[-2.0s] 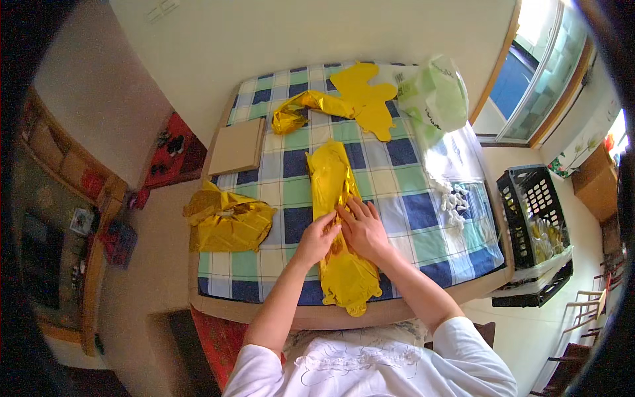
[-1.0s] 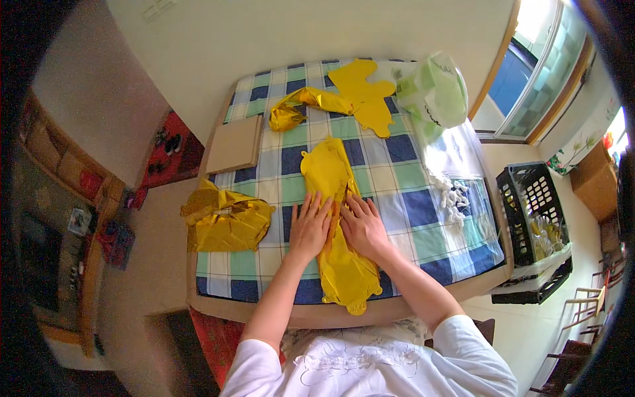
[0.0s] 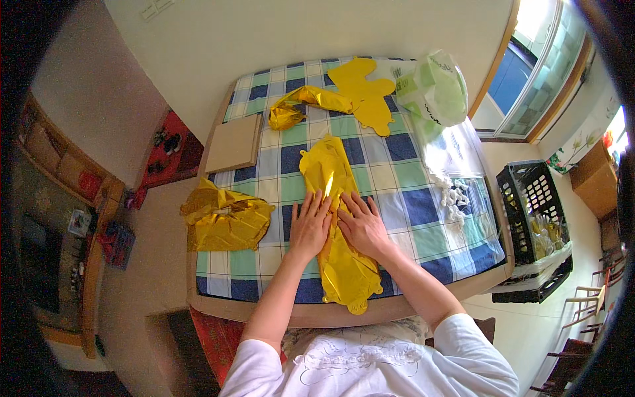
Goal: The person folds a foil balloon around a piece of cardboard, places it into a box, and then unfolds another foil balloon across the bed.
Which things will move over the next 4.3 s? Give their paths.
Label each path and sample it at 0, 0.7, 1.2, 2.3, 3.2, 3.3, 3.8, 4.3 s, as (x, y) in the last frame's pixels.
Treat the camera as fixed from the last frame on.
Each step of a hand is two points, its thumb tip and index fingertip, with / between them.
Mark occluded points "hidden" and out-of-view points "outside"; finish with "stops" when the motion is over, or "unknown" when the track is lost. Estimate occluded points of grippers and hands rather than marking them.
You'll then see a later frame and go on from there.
left hand: (328, 217)/(327, 196) (330, 217)/(326, 197) (327, 202)/(322, 183) (327, 290)/(327, 271) (316, 192)/(313, 175) (318, 201)/(314, 184) (321, 271)/(325, 254) unknown

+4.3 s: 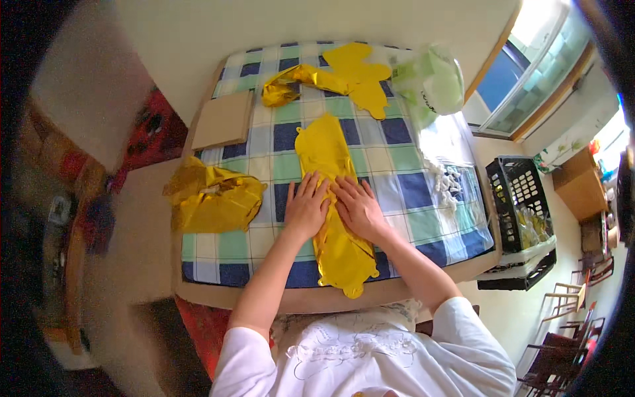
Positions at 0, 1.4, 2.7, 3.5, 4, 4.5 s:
long gold foil balloon: (332, 203) (346, 200) (340, 254) stops
cardboard sheet with hang slot: (223, 120) (213, 124) (336, 195) stops
right hand: (341, 203)/(338, 184) (247, 126)/(249, 125) (368, 199)/(366, 200) (343, 204)/(336, 186) (341, 206)/(335, 186) (347, 197)/(347, 176)

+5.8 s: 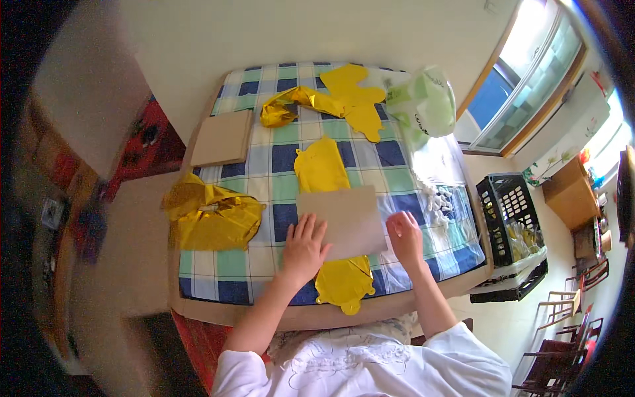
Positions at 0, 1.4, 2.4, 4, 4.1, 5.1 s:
long gold foil balloon: (325, 181) (327, 184) (341, 247) (343, 239) stops
cardboard sheet with hang slot: (340, 223) (340, 228) (349, 238) (346, 227) stops
left hand: (329, 246)/(324, 221) (328, 244)/(324, 224) (323, 246)/(322, 221) (323, 222)/(321, 202) stops
right hand: (389, 226)/(394, 223) (338, 179)/(338, 170) (323, 199)/(319, 185) (361, 196)/(361, 185) (360, 198)/(361, 186) (345, 211)/(352, 184)

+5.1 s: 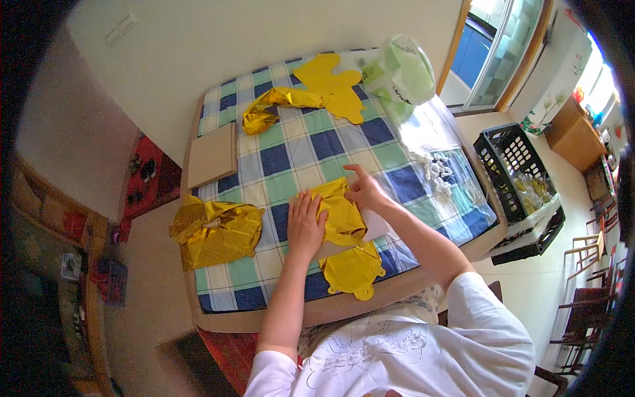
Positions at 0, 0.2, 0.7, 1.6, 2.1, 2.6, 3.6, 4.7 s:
right hand: (345, 198)/(346, 170) (345, 197)/(346, 168) (344, 198)/(343, 167) (342, 205)/(345, 170) (342, 206)/(343, 172) (344, 202)/(345, 170) (352, 205)/(351, 176) (358, 184)/(360, 157)

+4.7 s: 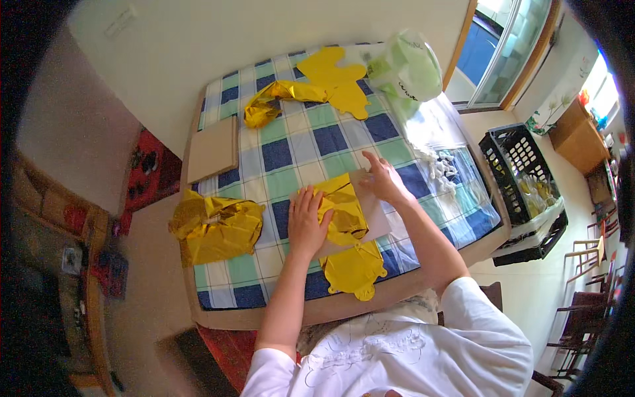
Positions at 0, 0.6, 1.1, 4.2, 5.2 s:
long gold foil balloon: (344, 226) (349, 229) (344, 211) (344, 205) hidden
cardboard sheet with hang slot: (361, 208) (406, 192) (378, 266) (374, 254) (374, 254)
right hand: (360, 181)/(363, 153) (432, 159)/(431, 155) (392, 226)/(395, 220) unknown

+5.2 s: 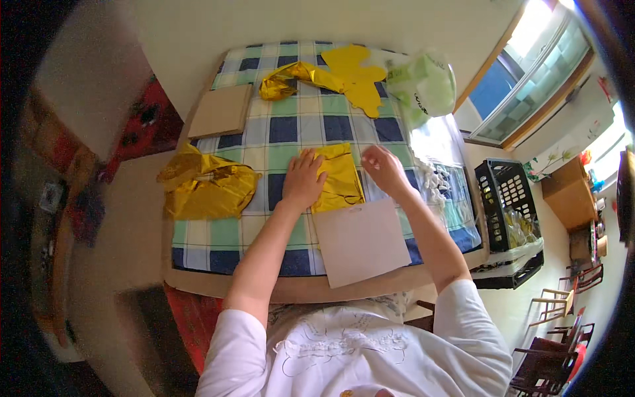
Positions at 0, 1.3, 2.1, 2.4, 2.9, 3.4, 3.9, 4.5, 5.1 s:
long gold foil balloon: hidden (326, 184) (327, 182) (327, 183) (328, 184) (335, 180) (336, 172) (334, 167) (329, 169)
cardboard sheet with hang slot: (362, 242) (362, 242) (362, 242) (362, 242) (362, 242) (362, 242) (357, 233) (351, 224) (349, 226)
right hand: (364, 162)/(365, 155) (332, 179)/(328, 162) (333, 180)/(327, 162) (334, 183)/(327, 163) (333, 183)/(328, 163) (371, 195)/(370, 178) (372, 190)/(372, 188) (342, 221)/(333, 204) (341, 222)/(333, 205)

